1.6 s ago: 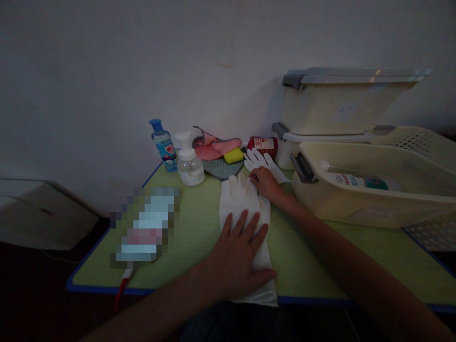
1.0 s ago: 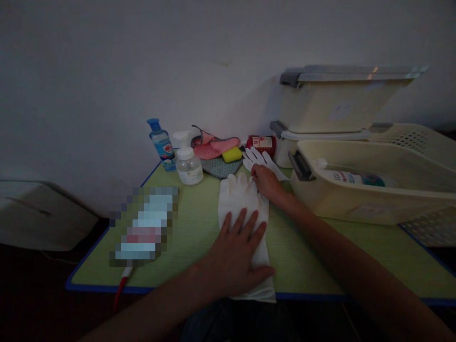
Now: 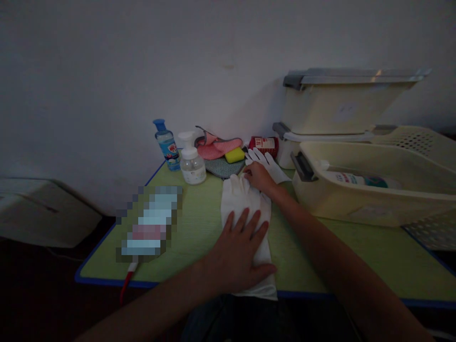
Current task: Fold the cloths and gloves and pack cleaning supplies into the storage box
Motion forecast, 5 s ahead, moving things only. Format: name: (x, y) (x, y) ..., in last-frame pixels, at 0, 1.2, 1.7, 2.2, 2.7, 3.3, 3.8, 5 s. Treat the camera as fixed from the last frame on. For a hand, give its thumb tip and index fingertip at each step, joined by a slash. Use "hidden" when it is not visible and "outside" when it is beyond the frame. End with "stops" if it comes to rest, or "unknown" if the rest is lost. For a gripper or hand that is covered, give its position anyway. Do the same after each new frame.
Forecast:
right hand: (246, 175)/(244, 173) (247, 173)/(239, 175) (235, 173)/(232, 174) (236, 173)/(234, 174) (236, 177)/(233, 177) (237, 175)/(234, 176) (228, 178)/(227, 174) (228, 182)/(226, 181)

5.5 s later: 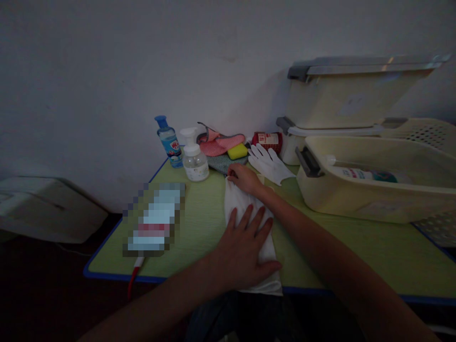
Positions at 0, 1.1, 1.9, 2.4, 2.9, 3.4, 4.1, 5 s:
left hand: (283, 267)/(272, 220) (283, 266)/(272, 220) (282, 266)/(272, 221) (278, 253)/(268, 213) (252, 268)/(244, 227) (251, 270)/(243, 223) (236, 244)/(220, 207) (237, 248)/(222, 209)
right hand: (229, 177)/(228, 177) (224, 190)/(221, 177) (249, 189)/(245, 176) (254, 181)/(249, 172) (249, 258)/(246, 215) (249, 258)/(245, 214) (231, 240)/(229, 204) (232, 234)/(223, 206)

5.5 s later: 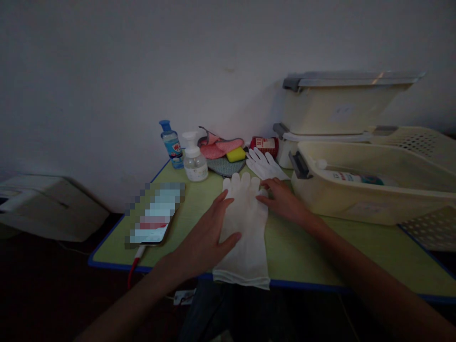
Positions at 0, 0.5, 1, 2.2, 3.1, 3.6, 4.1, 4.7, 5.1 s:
left hand: (237, 232)/(235, 200) (258, 246)/(255, 213) (248, 212)/(255, 201) (252, 175)/(253, 174) (251, 176)/(252, 175) (251, 177)/(253, 175) (252, 177)/(254, 176) (252, 174)/(256, 173) (253, 179)/(256, 182)
right hand: (259, 196)/(258, 189) (263, 197)/(269, 191) (265, 196)/(266, 191) stops

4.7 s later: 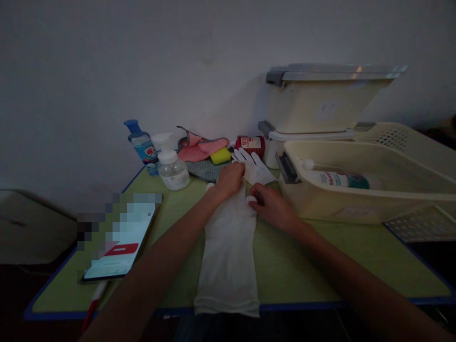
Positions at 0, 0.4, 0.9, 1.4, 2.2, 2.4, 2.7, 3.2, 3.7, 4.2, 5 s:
left hand: (238, 177)/(243, 175) (239, 184)/(243, 186) (245, 199)/(246, 186) (246, 201)/(246, 186) (247, 201)/(246, 185) (246, 200)/(246, 185) (244, 203)/(246, 185) (243, 212)/(245, 186) (245, 201)/(246, 185) stops
right hand: (253, 203)/(252, 200) (253, 203)/(252, 199) (253, 201)/(253, 201) (255, 226)/(243, 224) (256, 226)/(246, 225) (255, 207)/(255, 208) (249, 205)/(250, 206) (238, 220)/(238, 220) (238, 234)/(234, 227) (235, 240)/(227, 231) (241, 281)/(232, 254)

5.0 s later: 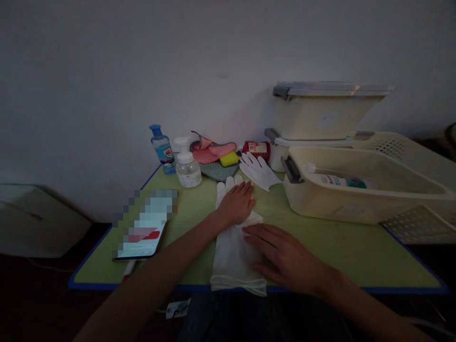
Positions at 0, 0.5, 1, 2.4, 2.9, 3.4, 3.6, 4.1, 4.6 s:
stacked pair of long white rubber gloves: (238, 231) (238, 230) (237, 229) (238, 253) (237, 209) stops
left hand: (254, 199)/(253, 186) (254, 196)/(257, 193) (248, 238)/(255, 218) (252, 239)/(258, 239) unknown
right hand: (251, 264)/(243, 242) (251, 290)/(239, 274) (254, 289)/(242, 272) (261, 316)/(247, 314) (246, 182)/(243, 188) (247, 180)/(245, 182) (247, 183)/(245, 185) stops

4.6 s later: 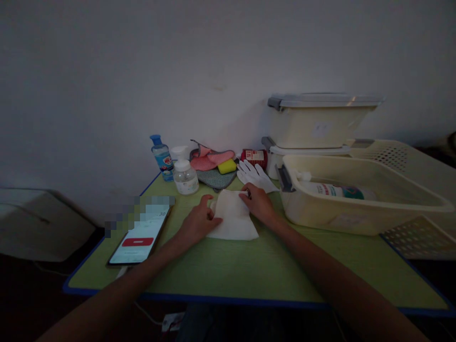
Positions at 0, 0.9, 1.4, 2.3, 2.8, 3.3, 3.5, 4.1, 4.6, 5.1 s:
left hand: (219, 219)/(214, 199) (218, 218)/(216, 202) (224, 211)/(226, 202) (259, 226)/(248, 201) (259, 230)/(249, 202) (260, 229)/(244, 202) (261, 230)/(245, 201) (260, 231)/(245, 202) (260, 230)/(244, 195) (247, 223)/(233, 194)
right hand: (242, 193)/(242, 192) (244, 194)/(243, 192) (245, 193)/(246, 188) (250, 193)/(247, 193) (245, 193)/(239, 193) (223, 204)/(218, 199) (222, 204)/(217, 198) (222, 202)/(218, 197) (230, 198)/(224, 188) (232, 216)/(230, 197)

